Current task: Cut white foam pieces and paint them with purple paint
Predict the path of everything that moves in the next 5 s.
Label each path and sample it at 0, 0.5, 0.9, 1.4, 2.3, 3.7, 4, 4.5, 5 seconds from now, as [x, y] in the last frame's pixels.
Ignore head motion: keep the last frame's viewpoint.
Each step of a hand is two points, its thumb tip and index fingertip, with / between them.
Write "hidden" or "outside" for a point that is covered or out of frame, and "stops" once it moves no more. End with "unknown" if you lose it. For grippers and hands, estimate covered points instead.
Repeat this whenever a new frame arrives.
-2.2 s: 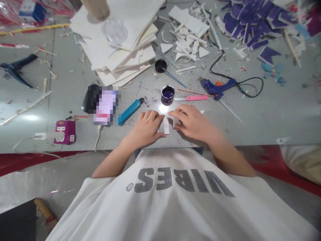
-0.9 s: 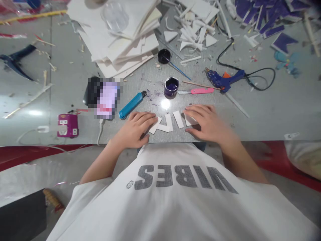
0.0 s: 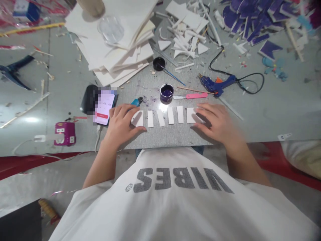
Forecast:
teal utility knife: [132, 105] [132, 106] [134, 114] [136, 115] [121, 121] stops
blue paintbrush: [173, 76] [173, 76] [173, 76] [173, 76] [169, 76] [188, 100] [190, 97] [189, 96] [194, 99]
notched white foam piece: [193, 115] [192, 115] [187, 116] [187, 116] [177, 117] stops
rounded white foam piece: [138, 118] [117, 115] stops
white foam strip: [180, 114] [180, 114] [178, 112] [163, 115] stops
white charging cable: [97, 141] [97, 141] [97, 141] [97, 141] [97, 141] hidden [96, 143] [90, 137] [96, 142]
left hand: [143, 123]/[140, 109] [128, 113]/[129, 104] [134, 120]/[132, 113] [137, 119]/[136, 110] [169, 129]/[172, 123] [112, 139]/[106, 135] [93, 147]/[95, 146] [84, 144]/[84, 138] [165, 136]/[168, 134]
right hand: [192, 123]/[191, 112] [192, 121]/[189, 119] [187, 122]/[187, 120] [188, 123]/[188, 118] [168, 77]/[171, 78] [184, 102]/[175, 100] [185, 100]/[177, 98] [184, 97]/[176, 93] [186, 98]/[178, 94]

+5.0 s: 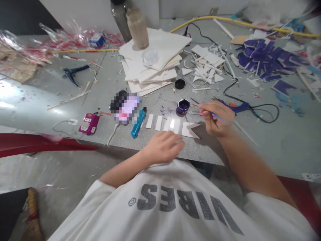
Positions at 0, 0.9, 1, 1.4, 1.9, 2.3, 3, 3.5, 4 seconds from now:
blue paintbrush: [210, 112] [201, 104] [204, 101] [212, 99] [198, 107] [198, 108] [200, 109] stops
notched white foam piece: [190, 130] [190, 130] [190, 130] [185, 126] [185, 124] [185, 121] [186, 119] [185, 115] [185, 115]
white foam strip: [177, 125] [177, 125] [177, 125] [176, 124] [175, 121] [175, 118] stops
left hand: [175, 145]/[178, 144] [196, 154]/[200, 146] [196, 151]/[200, 145] [192, 157]/[200, 144] [194, 151]/[198, 144] stops
right hand: [202, 112]/[194, 107] [196, 105]/[190, 108] [199, 103]/[192, 107] [214, 102]/[205, 105] [197, 113]/[194, 119] stops

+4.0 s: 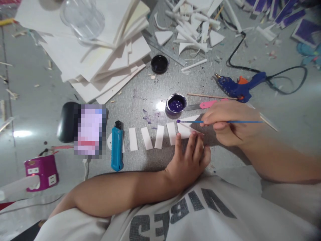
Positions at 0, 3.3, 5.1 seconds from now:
right hand: [209, 125]/[201, 130] [209, 118]/[208, 124] unknown

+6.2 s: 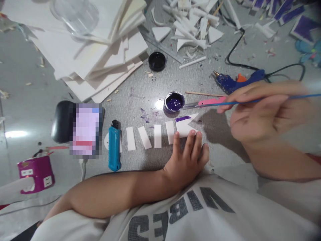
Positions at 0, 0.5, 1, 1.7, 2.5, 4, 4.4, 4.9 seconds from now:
blue paintbrush: [251, 101] [233, 107] [228, 111] [230, 112] [230, 110] [234, 109] [234, 109] [239, 104]
right hand: [268, 97]/[227, 103] [223, 108]/[214, 118] [216, 112]/[210, 118] [218, 113]/[211, 119] [218, 111]/[213, 117] [219, 110]/[210, 115] [220, 109]/[212, 114] [222, 102]/[215, 109]

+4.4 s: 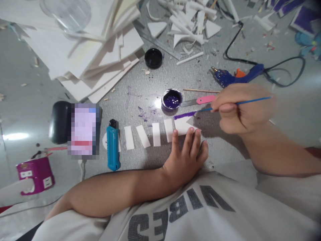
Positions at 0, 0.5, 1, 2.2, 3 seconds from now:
blue paintbrush: [232, 104] [237, 100] [232, 102] hidden [223, 113]
right hand: [218, 105]/[210, 110] [220, 98]/[213, 106] [204, 109]/[199, 97] unknown

